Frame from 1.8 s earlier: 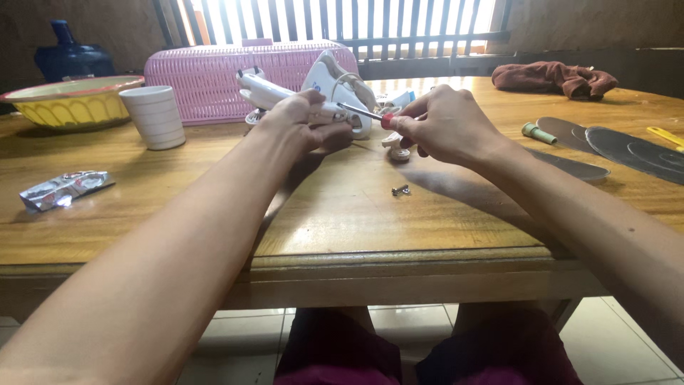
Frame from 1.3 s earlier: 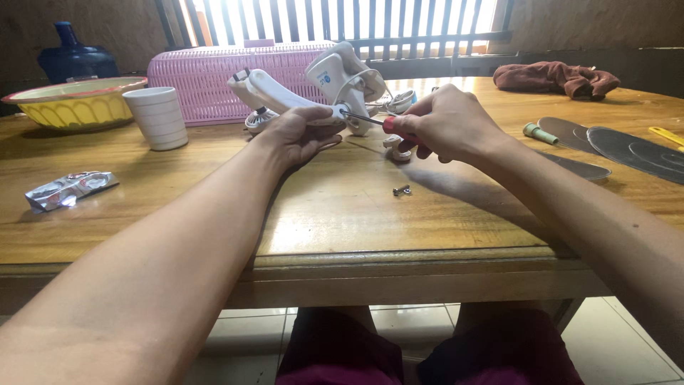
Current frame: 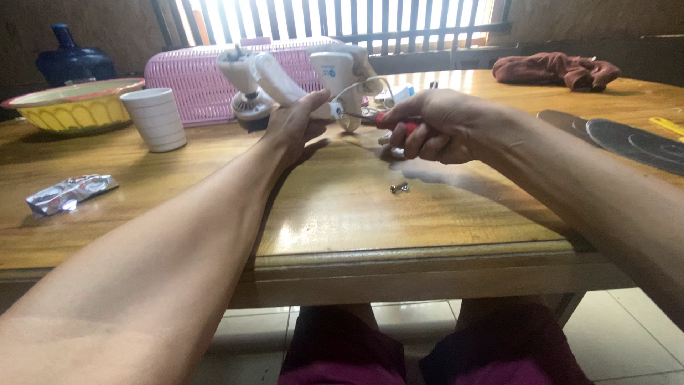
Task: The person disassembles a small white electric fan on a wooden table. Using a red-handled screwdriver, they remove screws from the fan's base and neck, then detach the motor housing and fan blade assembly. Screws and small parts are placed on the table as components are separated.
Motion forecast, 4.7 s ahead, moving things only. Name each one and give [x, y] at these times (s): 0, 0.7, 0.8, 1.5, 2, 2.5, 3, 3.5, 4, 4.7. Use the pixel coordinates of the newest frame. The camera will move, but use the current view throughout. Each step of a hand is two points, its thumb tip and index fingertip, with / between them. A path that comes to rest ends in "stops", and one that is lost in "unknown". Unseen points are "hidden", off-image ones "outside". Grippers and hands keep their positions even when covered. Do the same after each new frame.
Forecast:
red-handled screwdriver: [386, 121] [392, 105] [385, 109] [385, 109] [385, 112] [384, 112] [387, 113] [383, 106] [386, 103] [389, 107]
left hand: [323, 97]/[318, 105] [320, 106]/[322, 104] [322, 105]/[323, 106] [322, 112]/[320, 112] stops
right hand: [392, 119]/[390, 128] [406, 91]/[384, 107] [395, 97]/[382, 112] [401, 95]/[381, 110] [407, 98]/[388, 113] [397, 96]/[382, 111] [384, 113]/[388, 94] [373, 108]/[380, 75] [384, 103]/[389, 83] [408, 90]/[414, 105]

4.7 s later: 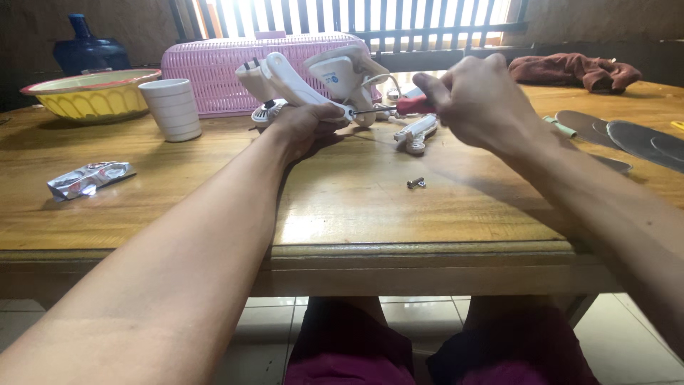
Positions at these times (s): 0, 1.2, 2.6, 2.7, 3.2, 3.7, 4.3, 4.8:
red-handled screwdriver: [405, 106] [402, 92] [404, 102] [405, 97] stops
right hand: [426, 89]/[430, 104] [413, 81]/[411, 72] [431, 86]/[441, 103] [414, 87]/[414, 75] [407, 95]/[407, 80] [421, 97]/[419, 75] [415, 96]/[415, 81] [416, 87]/[420, 87]

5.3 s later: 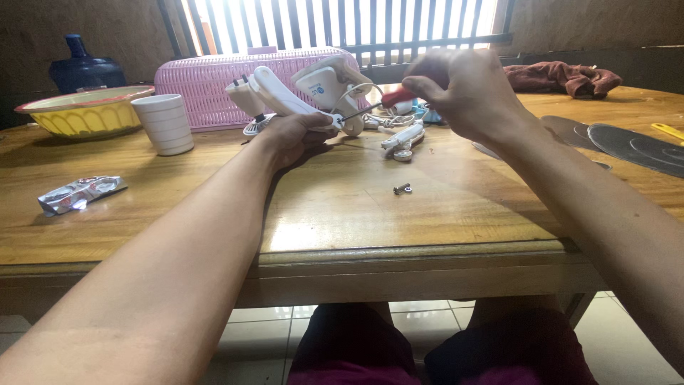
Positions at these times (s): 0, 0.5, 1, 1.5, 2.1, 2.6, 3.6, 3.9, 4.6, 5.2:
right hand: [406, 83]/[410, 85] [415, 73]/[420, 71] [425, 81]/[439, 104] [420, 70]/[433, 89] [423, 80]/[433, 96] [422, 90]/[426, 86] [404, 94]/[406, 87] [413, 86]/[424, 95] [401, 85]/[405, 63] [411, 102]/[409, 71]

